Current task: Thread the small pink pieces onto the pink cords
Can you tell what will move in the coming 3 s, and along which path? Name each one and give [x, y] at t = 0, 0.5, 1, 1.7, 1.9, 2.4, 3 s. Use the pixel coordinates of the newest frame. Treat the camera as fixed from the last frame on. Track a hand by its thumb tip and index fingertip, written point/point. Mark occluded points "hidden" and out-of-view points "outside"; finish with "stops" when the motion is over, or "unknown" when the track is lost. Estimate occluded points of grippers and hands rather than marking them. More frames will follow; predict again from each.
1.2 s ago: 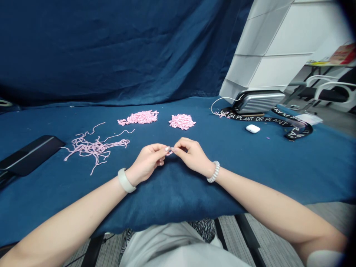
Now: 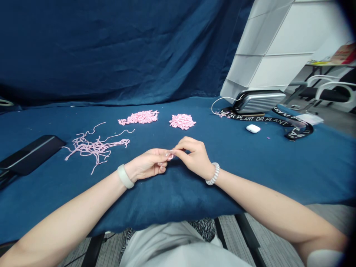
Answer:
left hand: [172, 158]/[172, 159] [169, 148]/[167, 147] [170, 150]/[170, 151] [167, 148]/[166, 144] [166, 147]/[165, 143] [170, 150]/[168, 147] [172, 154]/[171, 148]

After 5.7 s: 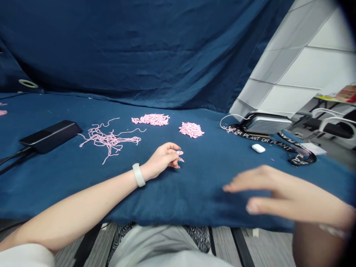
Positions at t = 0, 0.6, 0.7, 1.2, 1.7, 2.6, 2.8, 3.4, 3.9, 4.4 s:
small knotted pink cord: [180, 154] [185, 158] [186, 159] [187, 161] [186, 157] [181, 152] [182, 151] [183, 154] stops
left hand: [181, 155]/[179, 150] [186, 157]/[184, 148] [187, 157]/[185, 148] [189, 163]/[189, 154] [189, 159]/[184, 159] [183, 149]/[182, 152] [184, 150]/[182, 153] [185, 152]/[183, 153] stops
right hand: [242, 194]/[225, 179] [189, 155]/[184, 158] [189, 156]/[184, 159] [191, 155]/[187, 160] [193, 150]/[185, 158] [185, 157]/[182, 165] [184, 158]/[181, 165] [187, 155]/[185, 160] [188, 152]/[186, 159] [190, 152]/[188, 157]

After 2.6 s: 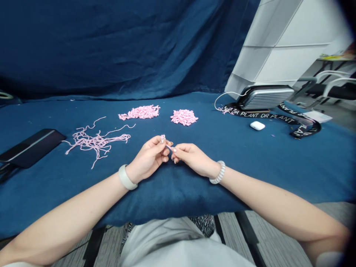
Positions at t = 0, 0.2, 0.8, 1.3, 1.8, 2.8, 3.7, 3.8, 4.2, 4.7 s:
small knotted pink cord: [168, 145] [168, 144] [170, 147] [171, 146] [171, 146] [174, 155] [175, 155] stops
left hand: [167, 141]/[168, 145] [168, 143]/[167, 146] [171, 144]/[169, 146] [172, 145]/[166, 145] [171, 144]/[167, 146] [179, 161]/[175, 161] [177, 158]/[173, 158] [177, 158]/[173, 159] [178, 158]/[174, 159] [178, 160]/[176, 161]
right hand: [171, 150]/[172, 158] [170, 151]/[171, 158] [173, 148]/[175, 153] [174, 144]/[177, 151] [176, 144]/[178, 149] [175, 155]/[175, 156] [174, 148]/[176, 160] [174, 149]/[176, 159] [174, 149]/[177, 159] [177, 144]/[179, 156]

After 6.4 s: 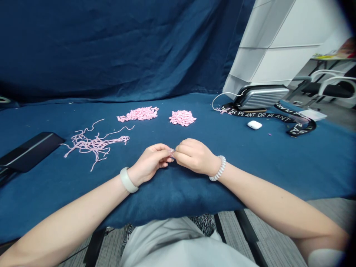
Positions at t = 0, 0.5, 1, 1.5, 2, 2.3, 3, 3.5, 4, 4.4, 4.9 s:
small knotted pink cord: [172, 153] [172, 153] [174, 155] [175, 156] [175, 156] [175, 157] [175, 153] [175, 150] [176, 143] [172, 144] [172, 147]
left hand: [174, 152]/[171, 154] [173, 152]/[168, 155] [175, 153]/[172, 157] [176, 154]/[173, 157] [176, 155]/[174, 158] [175, 155]/[174, 157] [169, 148]/[168, 148] [166, 148]/[168, 149] [165, 141]/[172, 142] [171, 146]/[170, 146] [173, 148]/[171, 149]
right hand: [177, 160]/[179, 156] [179, 154]/[175, 151] [177, 156]/[173, 156] [178, 157]/[174, 158] [178, 158]/[175, 159] [177, 156]/[179, 157] [178, 160]/[178, 160] [178, 152]/[182, 155] [180, 145]/[179, 147] [174, 143]/[169, 146] [173, 146]/[168, 148]

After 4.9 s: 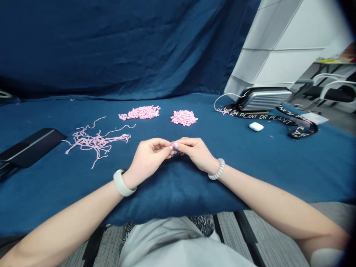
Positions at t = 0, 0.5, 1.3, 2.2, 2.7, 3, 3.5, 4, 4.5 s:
left hand: [176, 148]/[174, 148] [176, 148]/[173, 149] [173, 146]/[170, 147] [175, 150]/[171, 152] [175, 150]/[171, 152] [173, 148]/[170, 150] [175, 147]/[172, 150] [173, 145]/[168, 153] [164, 137]/[166, 145]
right hand: [175, 145]/[170, 148] [174, 146]/[169, 147] [176, 145]/[170, 146] [174, 148]/[177, 156] [173, 148]/[175, 155] [176, 143]/[176, 151] [175, 145]/[176, 152] [172, 151]/[174, 157] [178, 141]/[178, 146]

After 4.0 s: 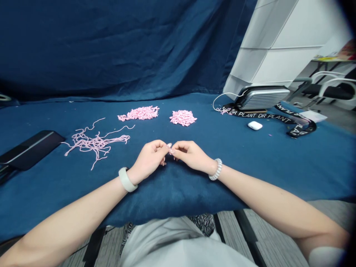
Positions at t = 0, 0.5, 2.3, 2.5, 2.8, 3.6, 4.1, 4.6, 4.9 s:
small knotted pink cord: [171, 150] [173, 140] hidden hidden hidden hidden hidden hidden hidden
long pink cord: hidden hidden hidden hidden hidden [155, 135] [166, 121] [245, 59] [220, 58]
tangled bunch of pink cords: [95, 143] [95, 143] hidden [89, 143] [87, 147] [91, 146] [93, 145] stops
left hand: [172, 145]/[167, 153] [163, 138]/[165, 145] unknown
right hand: [171, 151]/[173, 157] [176, 141]/[177, 146] [198, 116]/[197, 108] [191, 115]/[187, 110] [152, 136]/[150, 134] [161, 124]/[159, 132] [208, 86]/[189, 96] outside unknown

